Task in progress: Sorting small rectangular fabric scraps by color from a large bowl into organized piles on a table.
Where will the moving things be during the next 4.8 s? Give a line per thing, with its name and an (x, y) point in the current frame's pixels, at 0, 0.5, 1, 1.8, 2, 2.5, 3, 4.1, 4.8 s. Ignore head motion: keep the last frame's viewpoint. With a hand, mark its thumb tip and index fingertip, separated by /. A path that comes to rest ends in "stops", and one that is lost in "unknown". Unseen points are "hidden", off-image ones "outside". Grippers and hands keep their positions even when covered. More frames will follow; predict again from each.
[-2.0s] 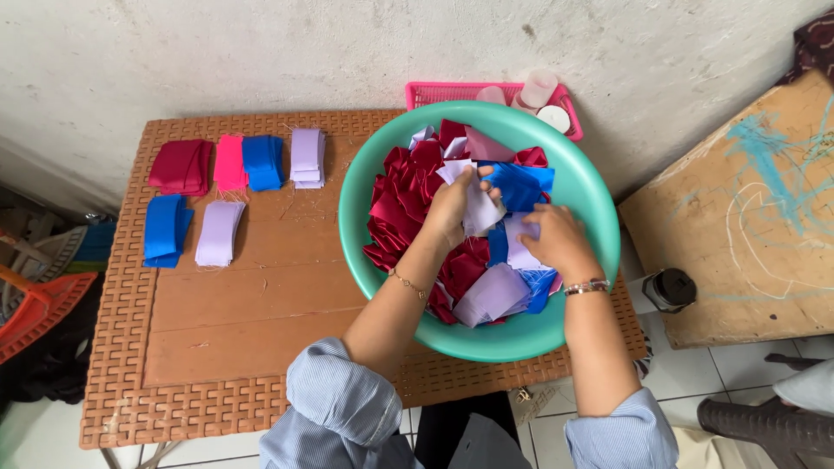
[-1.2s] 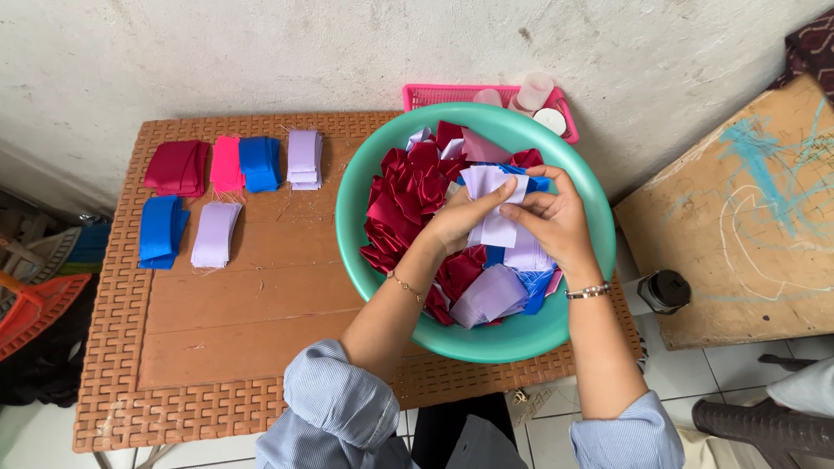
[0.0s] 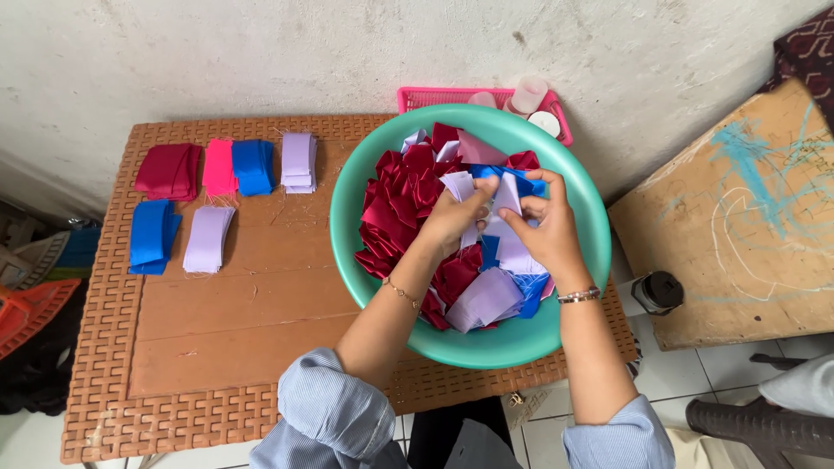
bunch of lavender fabric strips: (463, 199) (472, 196) (462, 203) (469, 193) (480, 201) (463, 200) (462, 195) (462, 203) (477, 197)
lavender fabric strip: (504, 205) (482, 196) hidden hidden hidden hidden hidden hidden hidden
lavender fabric strip: hidden (517, 244) (514, 232) (494, 200) (492, 203) hidden hidden hidden hidden
lavender fabric strip: hidden hidden hidden hidden hidden (518, 240) (506, 211) hidden hidden
lavender fabric strip: hidden hidden hidden hidden hidden hidden hidden (517, 233) (489, 200)
left hand: (495, 181)/(493, 187) (491, 179)/(470, 185) (474, 190)/(476, 190) (516, 185)/(491, 177) (514, 193)/(493, 186) (484, 179)/(490, 182) (493, 174)/(489, 185) (474, 182)/(490, 190) (503, 192)/(487, 189)
right hand: (504, 215)/(531, 176) (510, 201)/(522, 187) (514, 238)/(513, 224) (501, 214)/(521, 181) (499, 215)/(512, 194) (514, 238)/(515, 221) (504, 217)/(529, 176) (517, 240)/(516, 227) (500, 214)/(532, 168)

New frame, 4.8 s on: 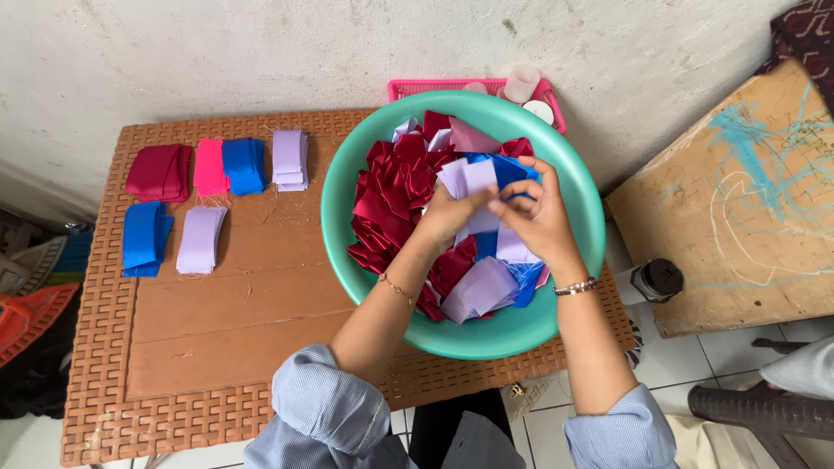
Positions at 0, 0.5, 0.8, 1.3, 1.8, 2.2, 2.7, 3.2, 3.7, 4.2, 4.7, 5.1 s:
bunch of lavender fabric strips: (469, 190) (461, 193) (457, 194) (473, 191) (462, 196) (450, 193) (467, 191) (458, 196) (446, 196) (467, 189) (450, 189) (463, 186)
lavender fabric strip: hidden (513, 233) (509, 220) (494, 206) hidden hidden hidden hidden hidden hidden hidden hidden
lavender fabric strip: hidden hidden hidden hidden (513, 233) (514, 223) (496, 206) hidden hidden hidden hidden hidden
lavender fabric strip: hidden hidden hidden hidden hidden hidden hidden (512, 232) (505, 190) (477, 189) hidden hidden
lavender fabric strip: hidden hidden hidden hidden hidden hidden hidden hidden hidden (514, 234) (505, 209) (496, 194)
left hand: (495, 184)/(479, 182) (475, 178)/(464, 188) (471, 185)/(477, 178) (504, 195)/(493, 190) (476, 167)/(460, 177) (472, 175)/(469, 178) (510, 188)/(497, 187) (462, 161)/(462, 178) (467, 158)/(469, 173) (494, 171)/(469, 175) (471, 175)/(473, 182) (499, 171)/(486, 180)
right hand: (492, 207)/(524, 159) (514, 227)/(517, 212) (512, 216)/(517, 208) (494, 206)/(508, 189) (512, 227)/(517, 211) (508, 221)/(514, 212) (496, 200)/(505, 197) (508, 227)/(516, 211) (505, 200)/(519, 185) (500, 189)/(508, 181) (507, 220)/(513, 210) (496, 195)/(506, 191)

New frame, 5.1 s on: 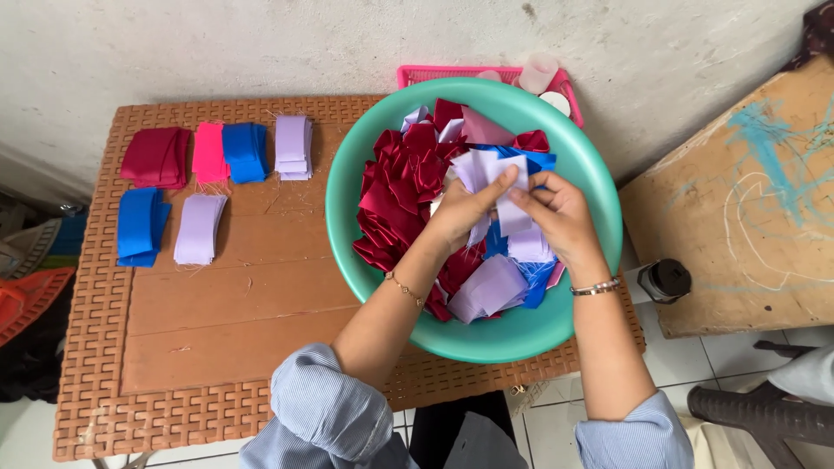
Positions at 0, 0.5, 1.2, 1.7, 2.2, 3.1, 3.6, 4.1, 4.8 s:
bunch of lavender fabric strips: (477, 182) (475, 193) (466, 194) (481, 194) (475, 195) (482, 187) (458, 195) (453, 259) (442, 266)
lavender fabric strip: (512, 193) (491, 207) hidden hidden hidden hidden hidden hidden hidden
lavender fabric strip: hidden (527, 235) (520, 200) (492, 197) hidden hidden hidden hidden hidden
lavender fabric strip: hidden hidden hidden (522, 235) (529, 225) (501, 198) hidden hidden hidden
left hand: (517, 169)/(500, 177) (488, 168)/(502, 177) (511, 176)/(497, 179) (506, 181)/(482, 180) (488, 179)/(501, 172) (511, 172)/(517, 167) (434, 144)/(426, 135) (475, 233)/(444, 192) (488, 269)/(435, 212)
right hand: (511, 194)/(522, 190) (519, 203)/(526, 196) (507, 205)/(541, 160) (523, 200)/(534, 184) (522, 206)/(527, 191) (509, 202)/(530, 181) (549, 177)/(526, 183) (495, 244)/(477, 241) (486, 257)/(466, 249)

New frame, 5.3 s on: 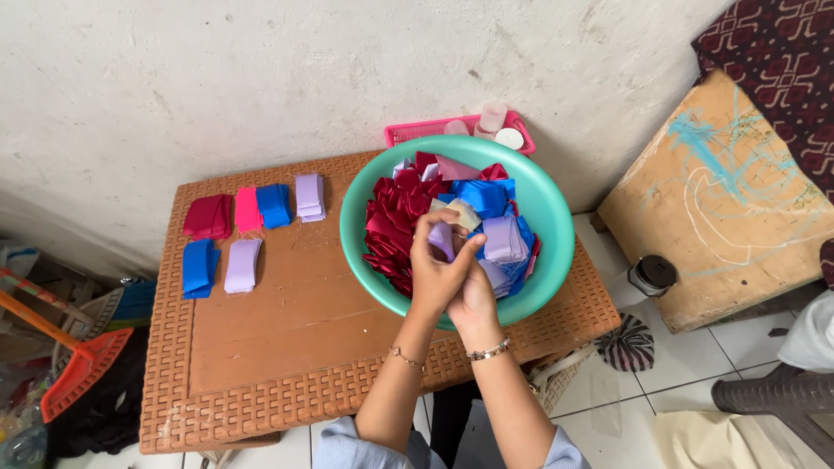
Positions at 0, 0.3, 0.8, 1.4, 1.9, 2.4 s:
left hand: (482, 238)/(453, 220) (483, 233)/(433, 205) (486, 232)/(452, 206) (491, 234)/(455, 208) (482, 238)/(436, 203) (426, 221)/(418, 197)
right hand: (467, 229)/(452, 225) (471, 233)/(455, 229) (476, 235)/(461, 230) (472, 235)/(459, 229) (469, 240)/(453, 236) (460, 262)/(451, 247)

